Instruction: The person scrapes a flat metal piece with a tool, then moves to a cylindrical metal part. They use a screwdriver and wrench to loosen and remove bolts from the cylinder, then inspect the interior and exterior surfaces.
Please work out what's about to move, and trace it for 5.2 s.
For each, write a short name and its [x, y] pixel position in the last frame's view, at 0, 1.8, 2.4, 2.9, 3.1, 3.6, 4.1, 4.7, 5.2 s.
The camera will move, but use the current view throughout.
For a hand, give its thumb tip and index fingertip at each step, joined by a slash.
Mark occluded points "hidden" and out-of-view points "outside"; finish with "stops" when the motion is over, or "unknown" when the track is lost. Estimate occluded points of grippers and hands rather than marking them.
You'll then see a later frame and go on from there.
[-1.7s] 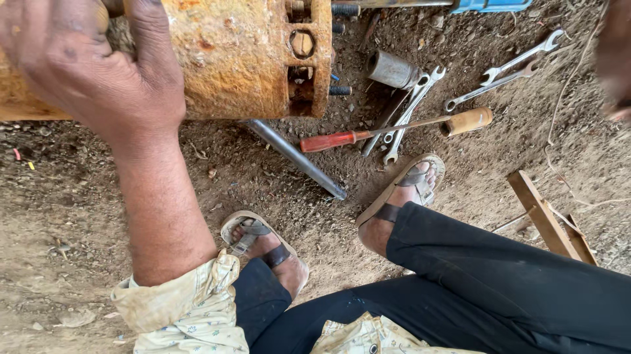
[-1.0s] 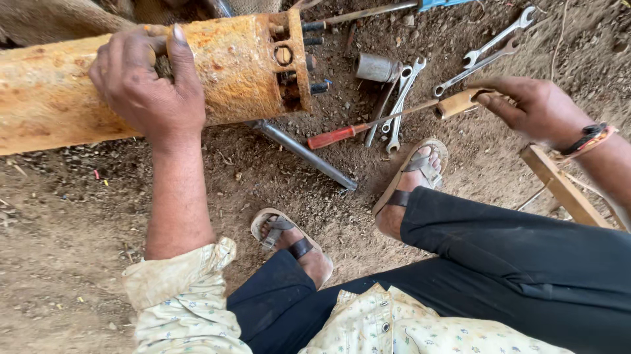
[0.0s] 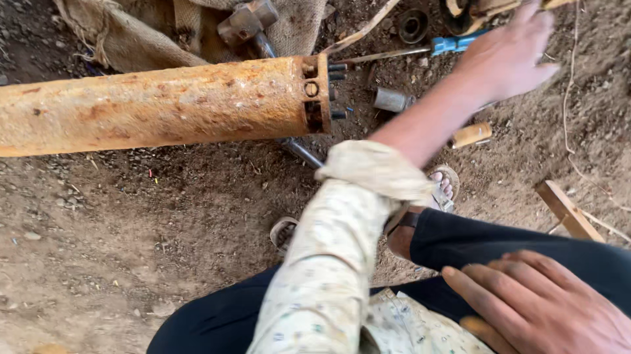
left hand: [559, 68]/[545, 11] outside [560, 8]/outside [539, 4]/outside [558, 9]/outside [516, 81]/[515, 45] [487, 112]/[485, 108] [479, 120]/[474, 113] [475, 154]/[471, 80]
right hand: [475, 329]/[459, 274] [503, 275]/[472, 251] [512, 298]/[485, 272] [513, 295]/[485, 268] [517, 297]/[489, 268] [520, 324]/[497, 271] [527, 328]/[494, 271] [507, 333]/[484, 273] [481, 278]/[461, 237]

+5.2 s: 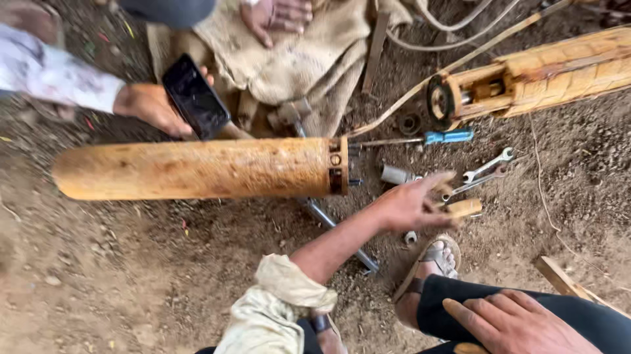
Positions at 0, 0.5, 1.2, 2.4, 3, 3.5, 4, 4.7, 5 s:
left hand: [451, 222]/[445, 169] [391, 235]/[402, 179] [388, 283]/[405, 176] [239, 237]/[278, 188] [271, 272]/[283, 212] [319, 261]/[311, 194] unknown

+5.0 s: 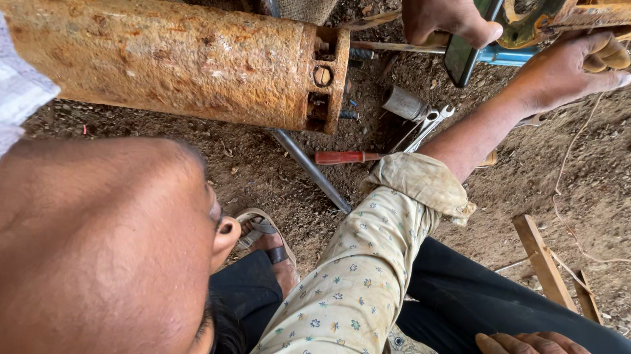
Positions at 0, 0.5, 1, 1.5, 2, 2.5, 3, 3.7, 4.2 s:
left hand: outside [484, 207]/[494, 181] [335, 336]/[313, 310] outside unknown
right hand: [496, 352]/[482, 333] outside/[466, 307] [440, 310]/[468, 284] outside outside outside outside outside unknown

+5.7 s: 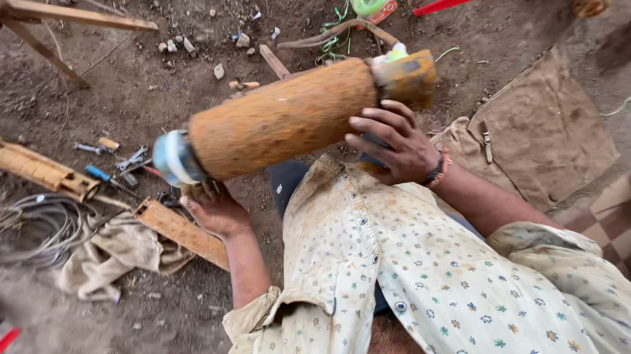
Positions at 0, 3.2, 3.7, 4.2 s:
rusty metal cylinder with a blue-and-white end and a sheet-metal flap: [286, 118] [344, 106] [354, 139] [359, 137]
right hand: [376, 153]/[367, 122] [367, 95]/[351, 110] [369, 131]/[351, 145] [376, 137]/[360, 154]

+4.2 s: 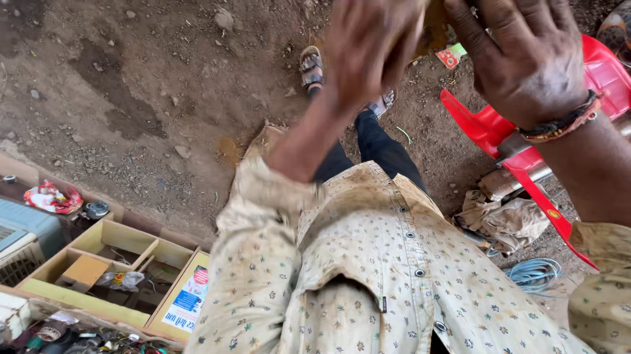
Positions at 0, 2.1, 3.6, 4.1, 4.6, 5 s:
rusty metal cylinder with a blue-and-white end and a sheet-metal flap: [436, 22] outside [483, 6] outside outside outside
left hand: [445, 44]/outside [500, 20]/outside unknown
right hand: [477, 37]/[446, 6] [551, 2]/outside [481, 30]/[471, 30] [544, 2]/outside unknown

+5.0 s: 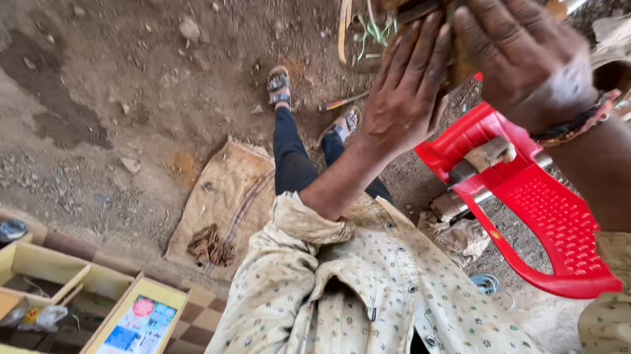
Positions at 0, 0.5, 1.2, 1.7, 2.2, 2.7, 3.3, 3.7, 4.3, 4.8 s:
rusty metal cylinder with a blue-and-white end and a sheet-metal flap: [449, 25] [457, 15] [451, 13] outside outside outside outside outside outside [437, 19]
left hand: [454, 80]/[444, 32] [442, 72]/[445, 32] [436, 67]/[445, 28] [384, 36]/[375, 17] outside outside [423, 1]/outside [353, 25]/[354, 4] [367, 80]/[371, 65] [377, 105]/[367, 86]
right hand: [487, 41]/[465, 15] [496, 34]/[481, 11] [480, 50]/[464, 22] [516, 0]/outside [415, 4]/outside outside outside outside [474, 62]/[462, 52] [481, 55]/[463, 21]

